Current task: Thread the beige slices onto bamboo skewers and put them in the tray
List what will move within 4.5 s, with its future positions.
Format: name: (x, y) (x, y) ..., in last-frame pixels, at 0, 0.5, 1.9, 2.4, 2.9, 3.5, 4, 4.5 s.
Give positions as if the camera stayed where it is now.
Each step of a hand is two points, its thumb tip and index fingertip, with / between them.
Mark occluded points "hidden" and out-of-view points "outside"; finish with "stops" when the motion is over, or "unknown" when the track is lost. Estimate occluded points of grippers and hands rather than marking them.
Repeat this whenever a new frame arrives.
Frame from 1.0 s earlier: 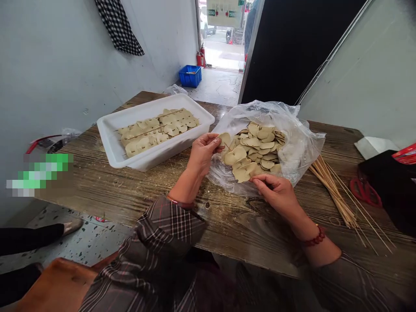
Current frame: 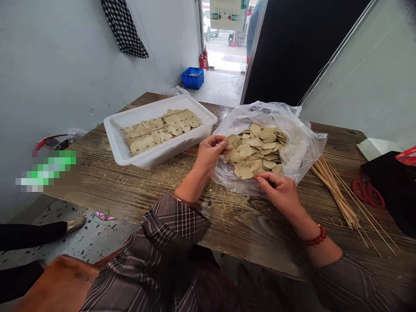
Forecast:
bamboo skewer with beige slices: (242, 157) (240, 158) (242, 156) (242, 156) (244, 153) (247, 152) (248, 151) (241, 152)
beige slice: (232, 142) (231, 142) (235, 147) (235, 151) (239, 151) hidden hidden hidden
left hand: (232, 141)/(227, 141) (228, 139)/(224, 140) (236, 147)/(232, 146) (236, 144)/(240, 145) (236, 143)/(242, 145) (250, 155)/(246, 159) (248, 150)/(255, 151) (253, 156)/(255, 151)

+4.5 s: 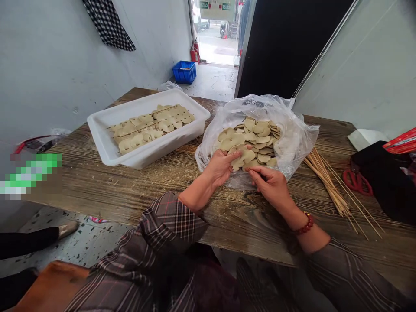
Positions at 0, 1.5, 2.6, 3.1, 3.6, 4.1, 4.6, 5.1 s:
bamboo skewer with beige slices: (234, 147) (234, 152) (156, 135) (144, 131) stops
left hand: (246, 151)/(249, 146) (221, 141)/(225, 139) unknown
right hand: (250, 171)/(244, 171) (250, 173)/(251, 171) (155, 124)/(162, 131) (140, 130)/(139, 134) (175, 125)/(169, 128) (350, 183)/(339, 178) (362, 196)/(357, 192) (348, 193)/(346, 197)

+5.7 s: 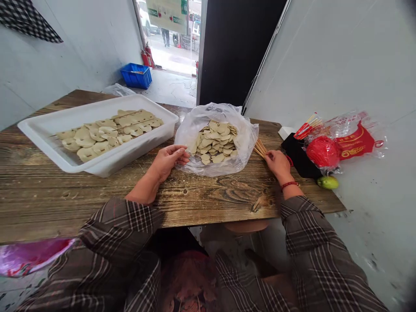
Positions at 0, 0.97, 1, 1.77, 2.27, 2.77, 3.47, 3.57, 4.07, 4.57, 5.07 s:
small bunch of bamboo skewers: (265, 153) (284, 137) (285, 136) (310, 131) (315, 130) (267, 155) hidden hidden hidden hidden hidden
single bamboo skewer: hidden hidden hidden hidden hidden hidden (252, 175) (249, 175) (246, 149) (227, 138) (229, 140)
left hand: (187, 150)/(187, 149) (187, 150)/(187, 149) (187, 151)/(187, 149) (187, 151)/(187, 149) (187, 150)/(188, 149) (187, 151)/(187, 150) (188, 151)/(188, 151) (188, 151)/(188, 151) (188, 152)/(188, 151) (188, 150)/(187, 149) (208, 142)/(213, 136)

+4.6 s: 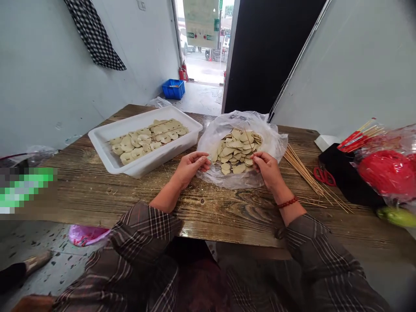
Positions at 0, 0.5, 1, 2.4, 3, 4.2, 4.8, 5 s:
single bamboo skewer: (250, 146) (253, 149) (250, 151) (234, 165) (234, 164) (227, 165) stops
beige oval slice: hidden (230, 142) (231, 147) (220, 158) (225, 158) (223, 153) stops
left hand: (209, 157)/(209, 156) (230, 149)/(236, 143) (231, 143)/(231, 145) (221, 163)/(222, 164) (223, 155)/(218, 154) (223, 153)/(217, 154) (224, 154)/(219, 155) (227, 156)/(222, 156)
right hand: (253, 158)/(251, 158) (260, 158)/(254, 153) (259, 159)/(252, 153) (244, 167)/(239, 168) (244, 168)/(237, 168) (240, 177)/(232, 173) stops

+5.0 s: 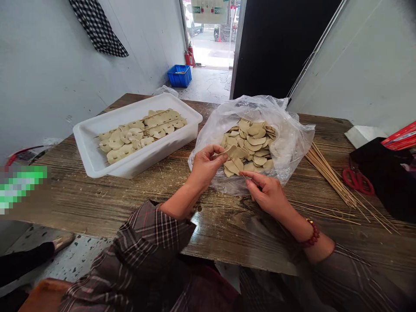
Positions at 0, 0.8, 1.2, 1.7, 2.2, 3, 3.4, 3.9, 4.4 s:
single bamboo skewer: (234, 164) (234, 165) (235, 166) (235, 165) (236, 165) (234, 164) (234, 160) (252, 144) (251, 145)
beige oval slice: (229, 152) (230, 155) (233, 156) (233, 157) (236, 158) (232, 156) (244, 166) (256, 155) (255, 156)
left hand: (231, 155)/(226, 155) (229, 153)/(224, 154) (231, 155)/(226, 157) (232, 156)/(227, 155) (235, 159)/(230, 159) (233, 153)/(234, 162) (247, 164)/(241, 176) (227, 160)/(230, 156) (228, 166)/(231, 164)
right hand: (248, 181)/(239, 174) (248, 182)/(240, 176) (248, 182)/(239, 176) (248, 181)/(240, 175) (248, 180)/(241, 176) (246, 180)/(241, 180) (247, 178)/(244, 181) (263, 167)/(258, 166) (261, 169)/(256, 168)

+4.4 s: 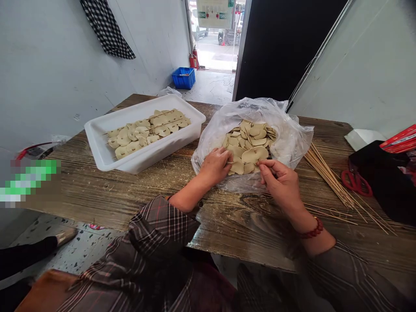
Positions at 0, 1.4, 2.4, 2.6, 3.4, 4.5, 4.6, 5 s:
single bamboo skewer: (251, 145) (231, 160) stops
beige oval slice: (255, 155) (236, 170) stops
beige slice: hidden (219, 143) (224, 147) stops
left hand: (228, 165)/(231, 163) (218, 145)/(214, 143) (223, 148)/(218, 148) stops
right hand: (260, 167)/(256, 167) (246, 179)/(242, 180) stops

